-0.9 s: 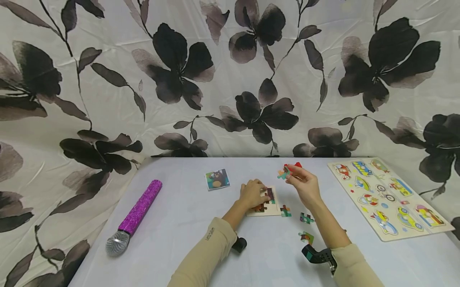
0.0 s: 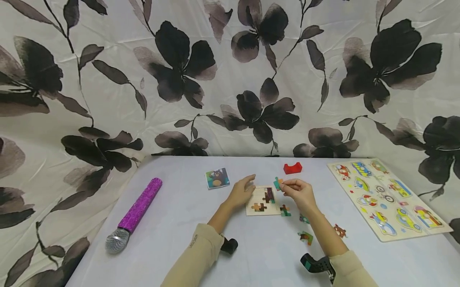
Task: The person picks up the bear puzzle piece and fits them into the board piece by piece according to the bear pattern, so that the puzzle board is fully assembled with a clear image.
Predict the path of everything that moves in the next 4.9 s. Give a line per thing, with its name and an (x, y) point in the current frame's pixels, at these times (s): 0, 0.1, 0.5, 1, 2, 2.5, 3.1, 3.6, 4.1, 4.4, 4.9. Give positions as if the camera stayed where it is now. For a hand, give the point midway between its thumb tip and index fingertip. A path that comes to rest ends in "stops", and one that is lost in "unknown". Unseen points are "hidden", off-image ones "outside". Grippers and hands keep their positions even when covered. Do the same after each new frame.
teal and orange puzzle piece: (278, 184) (273, 188) (256, 199) (249, 202) (251, 206) stops
left hand: (249, 181) (245, 181) (246, 203) (245, 201) (246, 206) (245, 206) (248, 205) (248, 205) stops
right hand: (274, 183) (271, 185) (251, 198) (244, 202) (250, 204) (254, 201) (257, 199) (258, 198) (257, 197) (257, 196) (253, 202)

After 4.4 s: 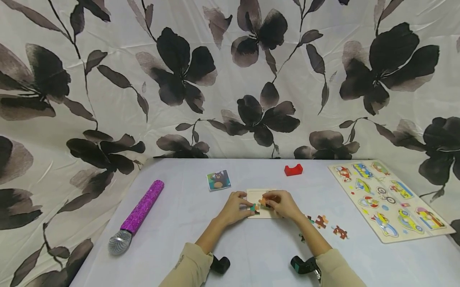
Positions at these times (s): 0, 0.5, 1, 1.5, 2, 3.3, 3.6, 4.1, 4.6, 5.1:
right hand: (258, 198) (254, 203) (250, 211) (251, 210) (250, 210) (250, 212) (250, 213) (251, 212) (251, 211) (255, 213)

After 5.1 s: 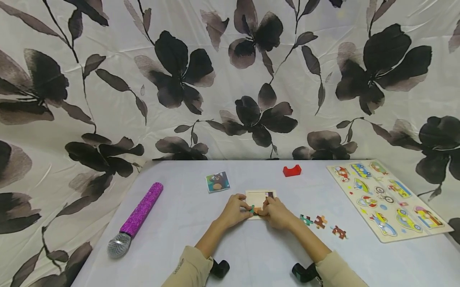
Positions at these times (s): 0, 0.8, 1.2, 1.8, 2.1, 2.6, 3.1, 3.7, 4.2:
teal patterned puzzle piece: (305, 220) (305, 220) (304, 219) (294, 185) (292, 178) (289, 182) (283, 182) (278, 202) (273, 207)
left hand: (245, 211) (250, 215) (250, 216) (251, 216) (251, 216) (251, 217) (251, 216) (258, 215) (259, 216)
right hand: (254, 214) (287, 211) (292, 219) (288, 183) (288, 177) (282, 177) (278, 181) (270, 198) (263, 206)

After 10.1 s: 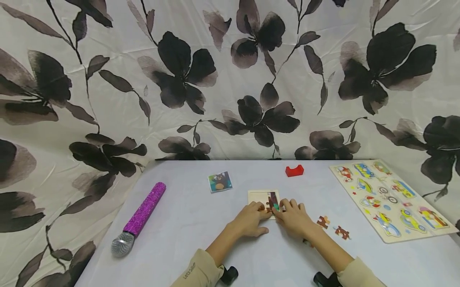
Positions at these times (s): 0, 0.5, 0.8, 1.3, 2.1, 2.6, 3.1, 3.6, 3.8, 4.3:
left hand: (263, 221) (263, 221) (263, 221) (261, 219) (258, 218) (259, 219) (260, 218) (258, 219) (257, 219) (254, 219)

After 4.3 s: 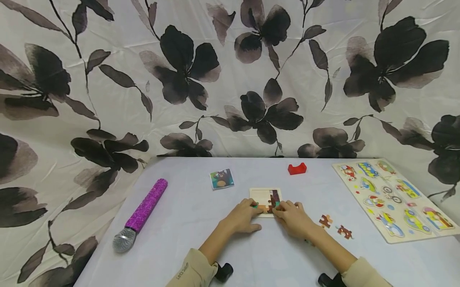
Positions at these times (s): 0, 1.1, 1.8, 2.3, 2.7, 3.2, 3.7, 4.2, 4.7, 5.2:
green and brown puzzle piece: hidden hidden (289, 212) (289, 211) (292, 211) (287, 176) (279, 172) (278, 171) stops
left hand: (255, 217) (255, 218) (254, 218) (253, 207) (250, 199) stops
right hand: (267, 214) (267, 214) (286, 207) (284, 210) (285, 209) (282, 172) (274, 166) (273, 169) (268, 166) (265, 167)

